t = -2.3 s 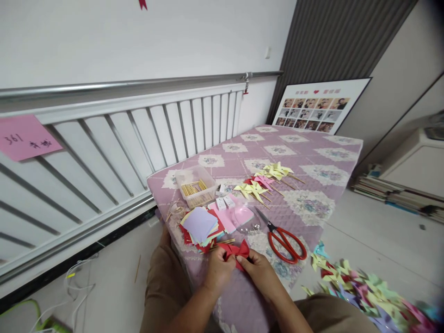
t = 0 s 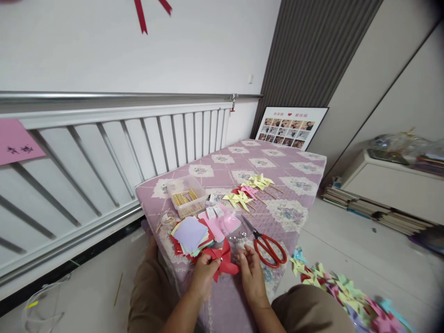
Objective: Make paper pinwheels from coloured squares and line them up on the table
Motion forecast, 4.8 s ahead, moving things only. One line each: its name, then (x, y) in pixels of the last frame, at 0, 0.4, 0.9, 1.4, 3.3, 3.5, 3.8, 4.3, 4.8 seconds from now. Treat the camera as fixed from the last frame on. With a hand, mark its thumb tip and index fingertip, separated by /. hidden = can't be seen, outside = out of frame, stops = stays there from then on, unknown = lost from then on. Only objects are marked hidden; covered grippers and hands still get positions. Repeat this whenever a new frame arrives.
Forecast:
red paper pinwheel: (222, 259) (224, 262) (212, 276) (200, 267) (201, 268) (202, 269) (202, 269) (209, 268) (216, 269)
wooden stick: hidden hidden (212, 250) (210, 250) (228, 265) (229, 265) (229, 265) (227, 264) (227, 270)
left hand: (223, 257)/(221, 256) (223, 262)/(224, 261) (208, 273)/(205, 271) (200, 266)/(199, 264) (200, 268)/(200, 263) (201, 269)/(200, 264) (201, 268)/(200, 264) (206, 265)/(205, 266) (216, 265)/(213, 269)
right hand: (242, 252)/(243, 246) (239, 252)/(240, 247) (233, 250)/(234, 248) (216, 255)/(215, 253) (232, 272)/(232, 282) (232, 271)/(234, 285) (231, 269)/(234, 288) (230, 270)/(231, 287) (230, 277)/(229, 292)

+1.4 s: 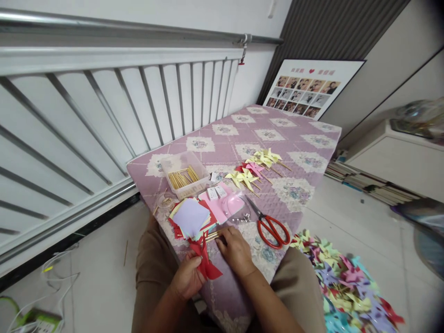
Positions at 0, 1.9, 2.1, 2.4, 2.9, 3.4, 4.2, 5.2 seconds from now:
red paper pinwheel: (203, 257) (205, 257) (206, 258) (206, 259) (214, 262) (224, 273) (224, 275) (227, 277)
wooden stick: (214, 237) (236, 260) (238, 261) (238, 263) (237, 265) (239, 279) (238, 281) (243, 290)
left hand: (204, 257)/(203, 253) (203, 258)/(203, 251) (204, 259)/(204, 252) (204, 259)/(204, 253) (212, 260)/(209, 258) (225, 272)/(221, 270) stops
right hand: (220, 240)/(218, 237) (238, 263)/(238, 272) (240, 263)/(241, 276) (239, 263)/(242, 281) (239, 267)/(239, 282) (241, 282)/(240, 296) (238, 283)/(236, 297) (236, 292)/(236, 300)

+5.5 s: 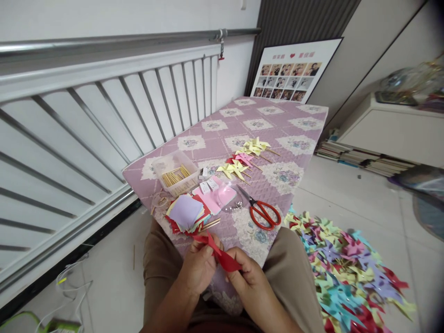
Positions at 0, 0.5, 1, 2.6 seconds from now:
red paper pinwheel: (216, 251) (221, 240) (221, 234) (224, 238)
left hand: (211, 246)/(210, 246) (218, 238)/(215, 236) (220, 234)/(217, 231) (222, 235)/(219, 235)
right hand: (224, 262)/(226, 273) (225, 250)/(226, 262) (224, 247)/(225, 260) (226, 250)/(227, 263)

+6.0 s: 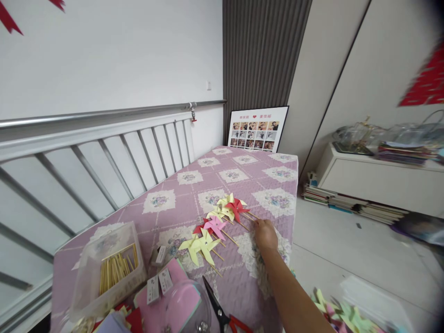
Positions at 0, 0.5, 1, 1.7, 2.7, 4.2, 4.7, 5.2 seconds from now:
lavender paper square: (111, 326) (111, 326) (111, 326) (111, 326) (121, 331) (120, 331) (118, 331) outside
right hand: (257, 223)/(254, 224) (262, 225)/(263, 218) (256, 253)/(264, 241) outside outside outside stops

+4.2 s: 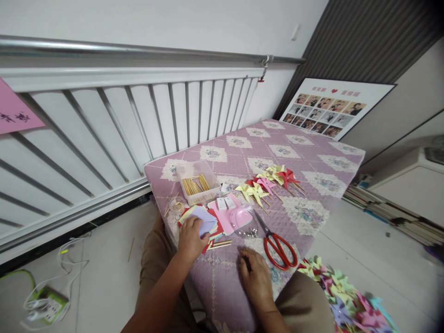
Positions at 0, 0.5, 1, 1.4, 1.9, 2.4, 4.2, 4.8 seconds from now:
lavender paper square: (203, 220) (204, 219) (204, 221) (202, 223) (202, 224) (201, 223) (233, 266) (232, 267)
left hand: (205, 233)/(203, 222) (204, 227)/(203, 222) (200, 220)/(201, 220) (193, 214)/(195, 218) (190, 214)/(193, 213) (186, 214)/(190, 210) unknown
right hand: (243, 258)/(241, 252) (243, 259)/(240, 252) (242, 258)/(240, 253) (242, 258)/(240, 253) (242, 258)/(240, 253) (242, 258)/(240, 254) (244, 269)/(240, 269) (248, 268)/(243, 266)

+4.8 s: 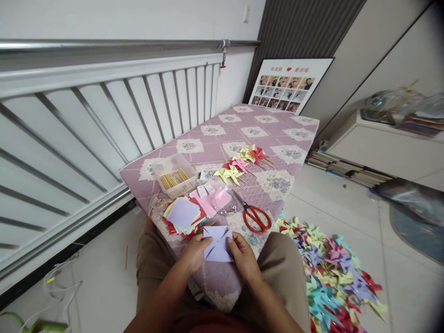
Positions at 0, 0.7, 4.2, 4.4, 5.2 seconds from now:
lavender paper square: (218, 243) (218, 244) (212, 230) stops
red-handled scissors: (252, 213) (250, 212) hidden (232, 276) (231, 276)
left hand: (216, 238)/(217, 235) (214, 237)/(216, 234) (206, 230)/(208, 227) stops
right hand: (229, 239)/(225, 239) (254, 221)/(250, 213) unknown

